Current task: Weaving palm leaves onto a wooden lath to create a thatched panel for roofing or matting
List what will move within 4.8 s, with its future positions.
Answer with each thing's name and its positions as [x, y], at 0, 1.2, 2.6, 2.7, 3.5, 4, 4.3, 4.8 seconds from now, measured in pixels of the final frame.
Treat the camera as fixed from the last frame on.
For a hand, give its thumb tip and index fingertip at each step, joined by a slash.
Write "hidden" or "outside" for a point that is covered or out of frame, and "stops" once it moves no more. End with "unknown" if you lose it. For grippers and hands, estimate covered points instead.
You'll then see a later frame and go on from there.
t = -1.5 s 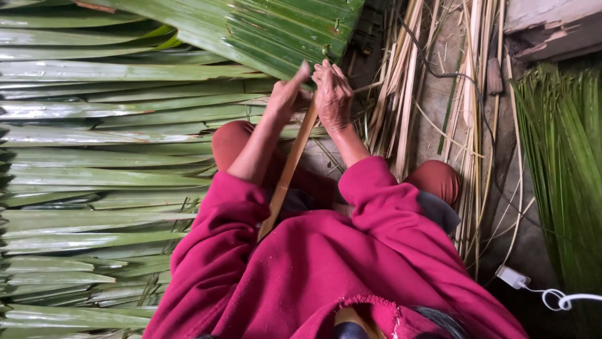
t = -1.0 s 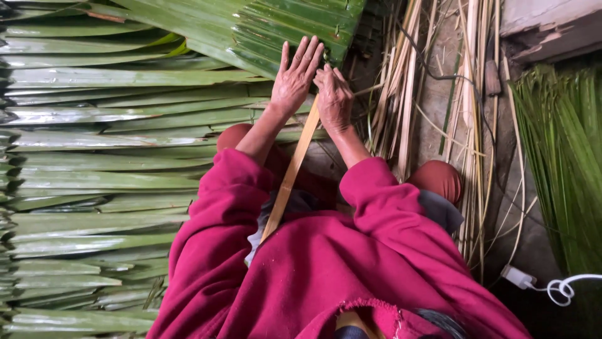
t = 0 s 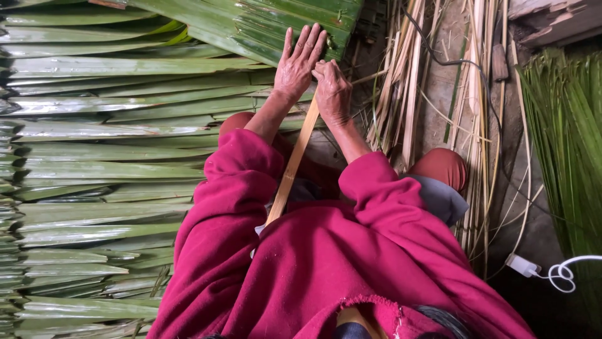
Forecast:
long thin binding strip: hidden hidden hidden hidden hidden [360, 51] [357, 36] [323, 50]
left hand: [314, 58]/[324, 31] [312, 62]/[322, 36] [320, 65]/[328, 37] [322, 61]/[328, 35] [301, 63]/[323, 30] [342, 54]/[314, 77] [338, 39]/[334, 57] [306, 14]/[308, 18]
right hand: [318, 73]/[319, 69] [311, 87]/[313, 85] [312, 59]/[308, 59] [310, 61]/[306, 61] [358, 99]/[394, 72] [343, 95]/[342, 77] [324, 100]/[336, 67] [355, 97]/[352, 100]

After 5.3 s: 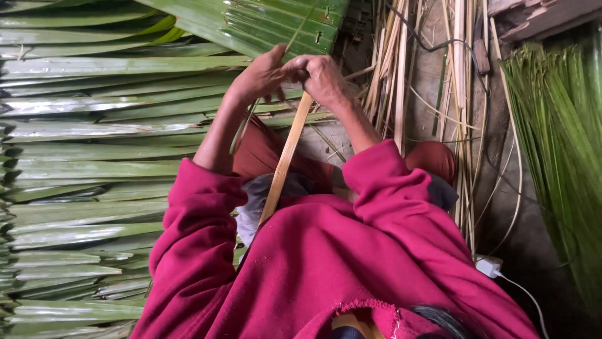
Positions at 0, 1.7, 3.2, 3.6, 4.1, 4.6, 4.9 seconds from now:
green palm leaf panel on a wooden lath: [275, 24] [275, 24] [273, 39] [274, 39] [274, 36] stops
long thin binding strip: [279, 64] [351, 40] [329, 25] [323, 23] [329, 26] [322, 21] [331, 94]
left hand: [300, 61]/[295, 54] [326, 62]/[338, 57] [294, 60]/[300, 59] [295, 60]/[301, 60] [294, 58]/[298, 56] [292, 56]/[298, 55] [292, 53]/[296, 54]
right hand: [292, 70]/[285, 69] outside [320, 39]/[325, 37] [316, 28]/[319, 31] [334, 69]/[336, 42] [324, 61]/[327, 48] [336, 116]/[331, 111]

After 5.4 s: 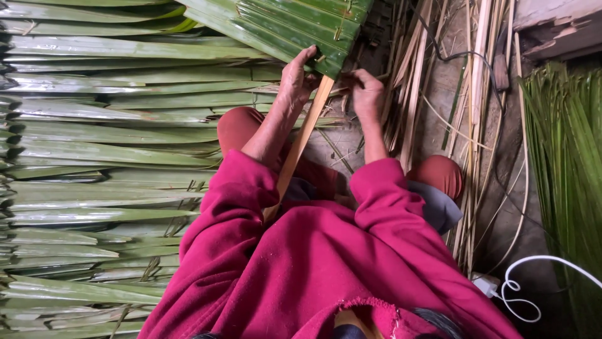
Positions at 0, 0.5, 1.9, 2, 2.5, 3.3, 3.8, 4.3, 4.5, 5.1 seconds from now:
long thin binding strip: [346, 77] [354, 72] [335, 55] [341, 44] [333, 46] [353, 30] [376, 42] [335, 35] stops
left hand: [311, 50]/[316, 51] [317, 49]/[322, 56] [314, 67]/[317, 73] [315, 61]/[317, 67] [314, 65]/[319, 62] [295, 51]/[287, 59] [317, 58]/[318, 51] [316, 61]/[319, 52] [312, 64]/[320, 52] [306, 76]/[321, 46]
right hand: [349, 80]/[345, 71] [334, 67]/[331, 58] [329, 63]/[328, 61] [329, 66]/[328, 64] [304, 76]/[299, 78] [404, 23]/[402, 18] [346, 14]/[347, 7] [348, 19]/[342, 17] [346, 20]/[344, 20] [320, 74]/[323, 60]

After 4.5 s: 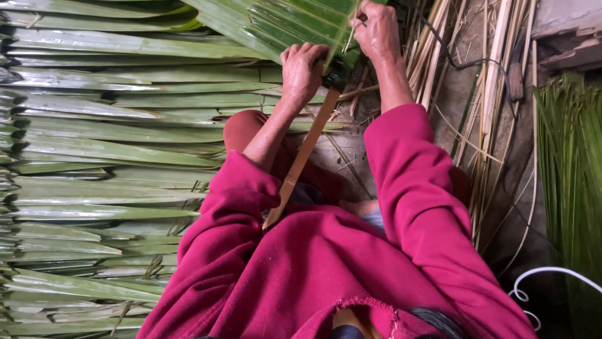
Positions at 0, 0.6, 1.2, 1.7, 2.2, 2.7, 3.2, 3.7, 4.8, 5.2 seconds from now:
long thin binding strip: [342, 32] [346, 32] [327, 44] [324, 68] [347, 58] [331, 82] [326, 83] [322, 87] [324, 91] [323, 99]
left hand: [320, 62]/[329, 52] [313, 75]/[330, 45] [329, 77]/[330, 48] [329, 74]/[333, 47] [332, 78]/[332, 47] [328, 79]/[333, 49] [332, 83]/[332, 48] [333, 80]/[333, 48] stops
right hand: [356, 20]/[353, 19] [328, 74]/[331, 60] [304, 79]/[304, 76] [299, 95]/[304, 86] [304, 92]/[309, 83] [312, 97]/[313, 89] [314, 92]/[317, 101] [313, 96]/[318, 101] [311, 109]/[314, 90] [318, 102]/[317, 86]

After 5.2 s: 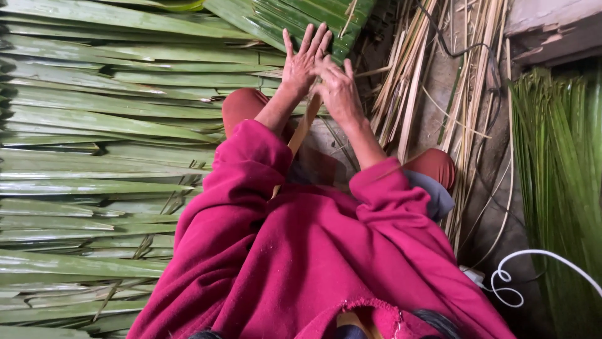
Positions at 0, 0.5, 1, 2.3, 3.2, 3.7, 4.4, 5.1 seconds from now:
long thin binding strip: [318, 87] [274, 123] [277, 132] [291, 254] [234, 217] [317, 75] [241, 138] [211, 187]
left hand: [328, 65]/[330, 35] [327, 66]/[329, 37] [320, 65]/[327, 36] [318, 66]/[328, 36] [324, 65]/[326, 33] [315, 64]/[323, 34] [318, 61]/[326, 33] [318, 16]/[326, 2]
right hand: [312, 90]/[312, 72] [313, 90]/[313, 73] [323, 75]/[321, 55] [321, 70]/[321, 70] [306, 86]/[307, 69] [311, 85]/[314, 93] [351, 26]/[352, 27] [343, 28]/[338, 12]

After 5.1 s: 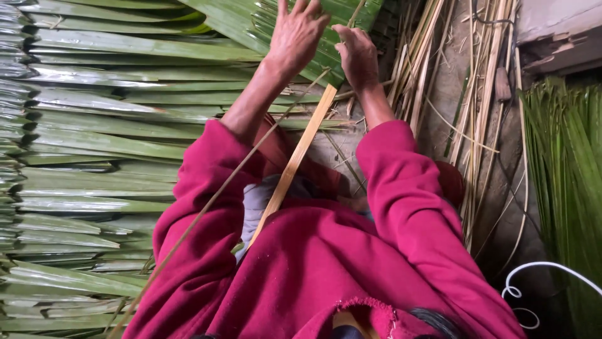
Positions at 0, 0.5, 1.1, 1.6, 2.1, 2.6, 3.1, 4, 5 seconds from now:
long thin binding strip: [216, 196] [218, 189] [217, 188] [227, 194] [234, 199] [230, 200] [233, 202] [238, 202] [232, 205]
left hand: [317, 31]/[324, 19] [344, 37]/[342, 29] [328, 27]/[318, 32] [326, 40]/[332, 33] [325, 43]/[322, 39] [330, 45]/[321, 44] [333, 42]/[325, 44] [337, 45]/[339, 42] [321, 52]/[322, 41]
right hand: [342, 42]/[335, 28] [349, 34]/[349, 29] [349, 43]/[343, 36] [345, 57]/[343, 45] [342, 62]/[339, 44] [341, 64]/[345, 39] [340, 63]/[347, 41] [343, 61]/[351, 44] [350, 47]/[352, 32]

